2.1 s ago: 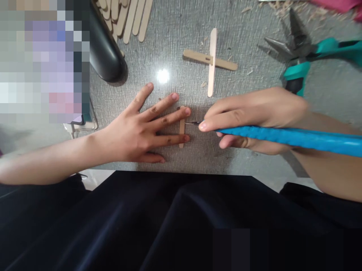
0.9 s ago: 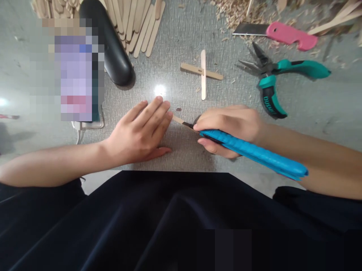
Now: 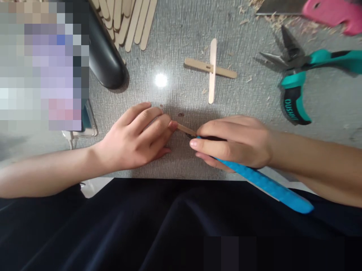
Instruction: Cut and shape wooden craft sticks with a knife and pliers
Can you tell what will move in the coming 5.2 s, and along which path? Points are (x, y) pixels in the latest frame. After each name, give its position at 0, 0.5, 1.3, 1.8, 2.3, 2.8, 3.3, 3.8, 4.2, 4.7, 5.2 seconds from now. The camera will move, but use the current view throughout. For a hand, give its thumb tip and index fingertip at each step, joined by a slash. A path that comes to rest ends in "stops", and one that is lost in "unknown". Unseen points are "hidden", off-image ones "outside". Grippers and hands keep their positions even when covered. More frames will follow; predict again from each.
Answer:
blue utility knife: (249, 173) (248, 173) (253, 165) (246, 172) (250, 168) (250, 168) (251, 168) (253, 168) (254, 168) (257, 169) (258, 169)
left hand: (172, 148)/(175, 128) (171, 148)/(175, 128) (170, 146)/(176, 128) (167, 144)/(182, 126) (170, 149)/(178, 119) (171, 148)/(178, 120) (168, 148)/(180, 122) (170, 147)/(180, 120) (170, 150)/(182, 123) stops
right hand: (199, 146)/(189, 147) (198, 144)/(189, 145) (198, 145)/(192, 139) (197, 148)/(188, 146) (201, 144)/(193, 145) (206, 144)/(195, 146) (207, 144)/(196, 146) (208, 145)/(195, 146) (209, 146)/(198, 147) stops

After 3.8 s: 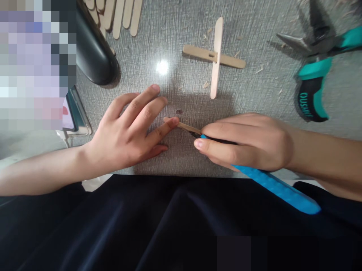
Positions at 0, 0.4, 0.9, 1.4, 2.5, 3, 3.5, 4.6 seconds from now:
blue utility knife: (253, 173) (254, 173) (258, 174) (259, 174) (261, 176) (263, 175) (266, 173) (245, 184)
wooden craft stick: (183, 126) (183, 125) (184, 126) (184, 126) (184, 125) (183, 124) (181, 132) (175, 136)
left hand: (167, 146)/(178, 119) (168, 148)/(180, 122) (167, 149)/(180, 121) (165, 146)/(181, 122) (165, 152)/(181, 132) (166, 153)/(179, 124) (168, 151)/(189, 121) (177, 159)/(188, 122)

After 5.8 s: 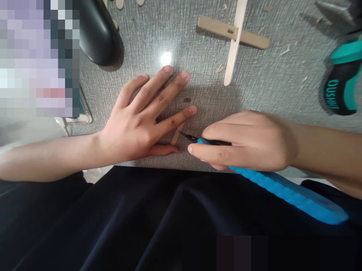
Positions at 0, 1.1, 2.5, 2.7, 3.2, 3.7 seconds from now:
blue utility knife: (260, 178) (263, 180) (269, 179) (271, 178) (276, 178) (280, 175)
left hand: (181, 152)/(192, 114) (181, 152)/(194, 109) (170, 150)/(174, 128) (168, 149)/(178, 129) (165, 144)/(184, 129) (164, 147)/(175, 130)
right hand: (196, 151)/(206, 160) (197, 150)/(204, 161) (206, 152)/(197, 160) (205, 151)/(198, 159) (208, 151)/(201, 160) (203, 150)/(219, 161)

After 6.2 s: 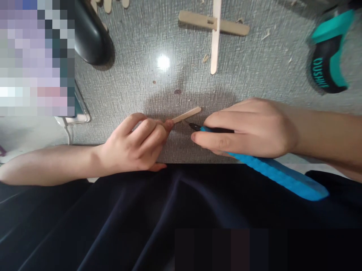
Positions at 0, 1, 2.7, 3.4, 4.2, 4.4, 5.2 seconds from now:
blue utility knife: hidden (265, 154) hidden (360, 107) hidden hidden (254, 65)
wooden craft stick: (181, 117) (178, 117) (173, 117) (154, 136) (212, 50) (205, 40) (204, 27)
left hand: (172, 160)/(174, 128) (181, 139)/(187, 95) (159, 114)/(161, 114) (142, 123)/(146, 131) (206, 64)/(192, 81) unknown

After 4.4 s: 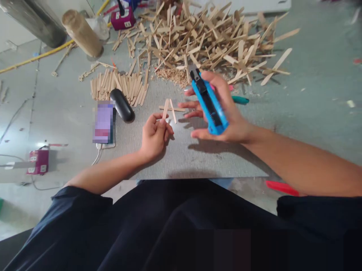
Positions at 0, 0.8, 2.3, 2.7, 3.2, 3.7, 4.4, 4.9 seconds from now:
blue utility knife: (206, 99) (187, 119) (204, 117) (203, 117) (203, 118) (203, 118) (205, 121) (203, 120)
wooden craft stick: (165, 113) (165, 110) (181, 113) (180, 111) (177, 111) (177, 111) (181, 116) (173, 109)
left hand: (170, 111)/(167, 118) (165, 111)/(161, 123) (181, 117)/(179, 128) (181, 114)/(178, 127) (182, 113)/(177, 125) (183, 109)/(177, 125) (189, 121)/(180, 138) (181, 108)/(177, 128)
right hand: (192, 136)/(198, 79) (187, 126)/(176, 121) (193, 123)/(204, 119) (193, 125)/(203, 119) (193, 127)/(205, 122) (194, 126)/(204, 123) (198, 128)/(210, 127) (195, 126)/(209, 126)

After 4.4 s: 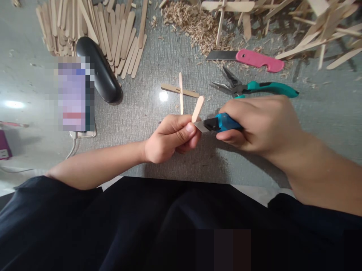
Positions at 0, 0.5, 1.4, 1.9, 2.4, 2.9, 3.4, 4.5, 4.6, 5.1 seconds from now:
wooden craft stick: (195, 117) (183, 102) (190, 112) (190, 112) (195, 118) (194, 122) (190, 116) stops
left hand: (211, 138)/(186, 148) (201, 108)/(183, 131) (195, 122)/(185, 143) (197, 125)/(187, 144) (198, 130)/(187, 150) (203, 140)/(190, 150) (195, 125)/(186, 143) (199, 121)/(190, 138) (200, 121)/(190, 138) (199, 125)/(193, 139)
right hand: (216, 139)/(225, 125) (213, 136)/(224, 125) (215, 131)/(227, 121) (214, 132)/(225, 122) (220, 135)/(228, 127) (217, 140)/(227, 129) (214, 137)/(225, 126) (206, 143)/(222, 117) (206, 143)/(222, 116) (207, 139)/(223, 120)

